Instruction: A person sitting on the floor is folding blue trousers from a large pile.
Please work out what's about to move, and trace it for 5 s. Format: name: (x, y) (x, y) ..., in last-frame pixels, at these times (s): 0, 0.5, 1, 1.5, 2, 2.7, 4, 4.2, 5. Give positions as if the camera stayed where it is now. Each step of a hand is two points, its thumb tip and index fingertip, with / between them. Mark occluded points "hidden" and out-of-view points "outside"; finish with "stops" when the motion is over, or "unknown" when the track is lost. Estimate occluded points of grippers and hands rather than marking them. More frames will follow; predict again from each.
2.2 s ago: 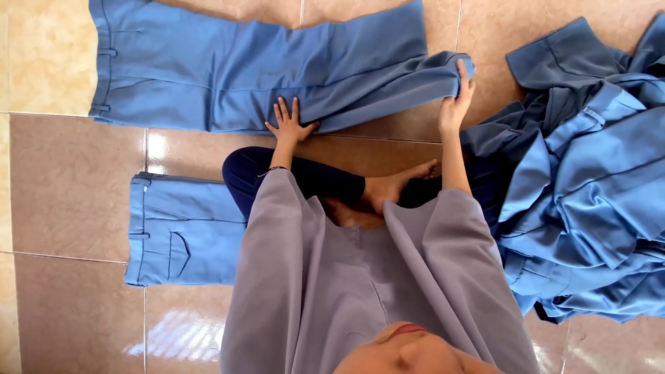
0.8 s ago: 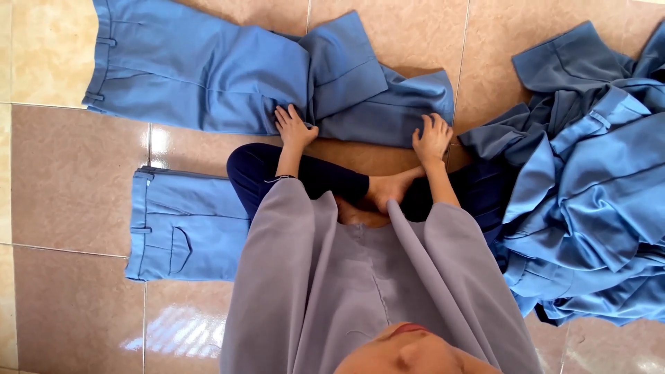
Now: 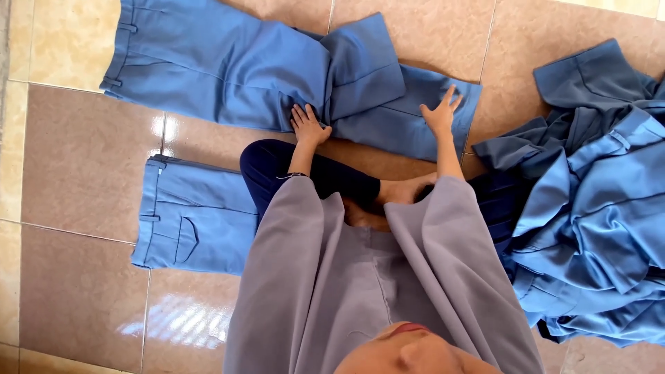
blue trousers: (283, 78) (282, 77) (286, 76) (291, 81) (289, 80) (290, 76) (326, 77) stops
left hand: (329, 128)/(305, 103) (329, 127)/(304, 101) (331, 109)/(316, 91) (340, 138)/(331, 106) (334, 131)/(326, 101) (337, 129)/(329, 106) (336, 121)/(315, 97) (334, 121)/(309, 98) (338, 123)/(315, 99)
right hand: (421, 107)/(456, 84) (383, 100)/(390, 94) (436, 100)/(438, 87) (458, 138)/(466, 137) (449, 134)/(466, 126) (472, 119)/(475, 123) (484, 101)/(490, 91) (418, 132)/(417, 114) (458, 134)/(465, 135)

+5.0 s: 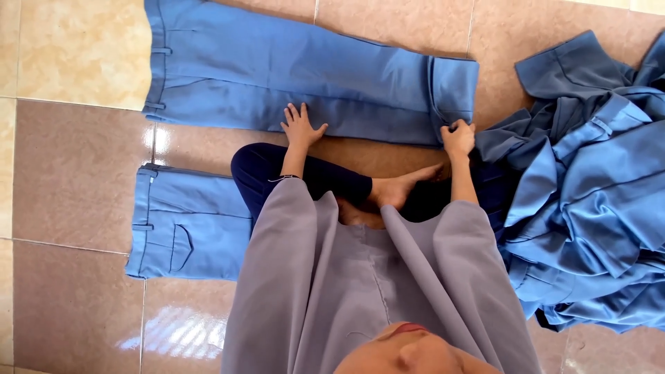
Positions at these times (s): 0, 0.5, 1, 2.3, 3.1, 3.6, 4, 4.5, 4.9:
blue trousers: (314, 81) (343, 85) (330, 86) (305, 87) (308, 85) (305, 84) (308, 82) (374, 90) (393, 88)
left hand: (327, 126)/(302, 103) (326, 120)/(320, 111) (326, 109)/(327, 111) (298, 114)/(289, 105) (300, 78)/(298, 69) (316, 118)/(298, 97) (324, 121)/(303, 98) (320, 110)/(305, 94) (318, 118)/(311, 107)
right hand: (446, 129)/(453, 129) (465, 124)/(474, 122) (375, 115)/(381, 111) (403, 125)/(419, 120) (407, 123)/(414, 129) (413, 120)/(417, 120) (414, 115)/(419, 117) (506, 95)/(507, 97) (462, 86)/(468, 78)

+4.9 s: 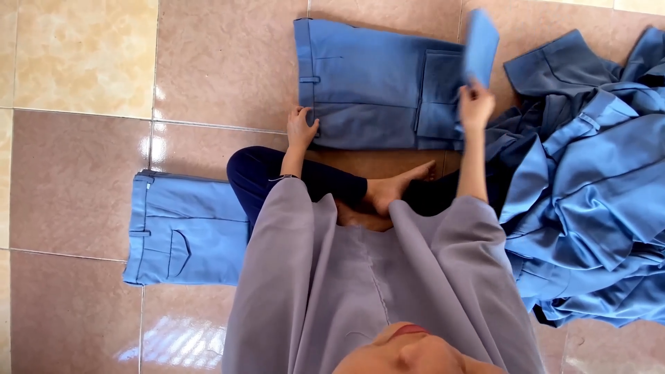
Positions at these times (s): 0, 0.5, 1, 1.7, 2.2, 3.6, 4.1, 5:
blue trousers: (393, 89) (389, 92) (386, 89) (362, 85) (360, 85) (371, 87) (370, 75) (368, 80)
left hand: (318, 119)/(311, 108) (317, 119)/(299, 112) (314, 100)/(318, 97) (306, 87)/(302, 73) (352, 138)/(346, 139) (328, 123)/(310, 107) (325, 110)/(313, 98) (323, 123)/(318, 119)
right hand: (462, 87)/(467, 79) (405, 138)/(415, 113) (400, 118)/(408, 101) (373, 114)/(378, 98) (396, 129)/(402, 114) (394, 133)/(406, 129) (398, 113)/(407, 109) (395, 124)/(400, 125)

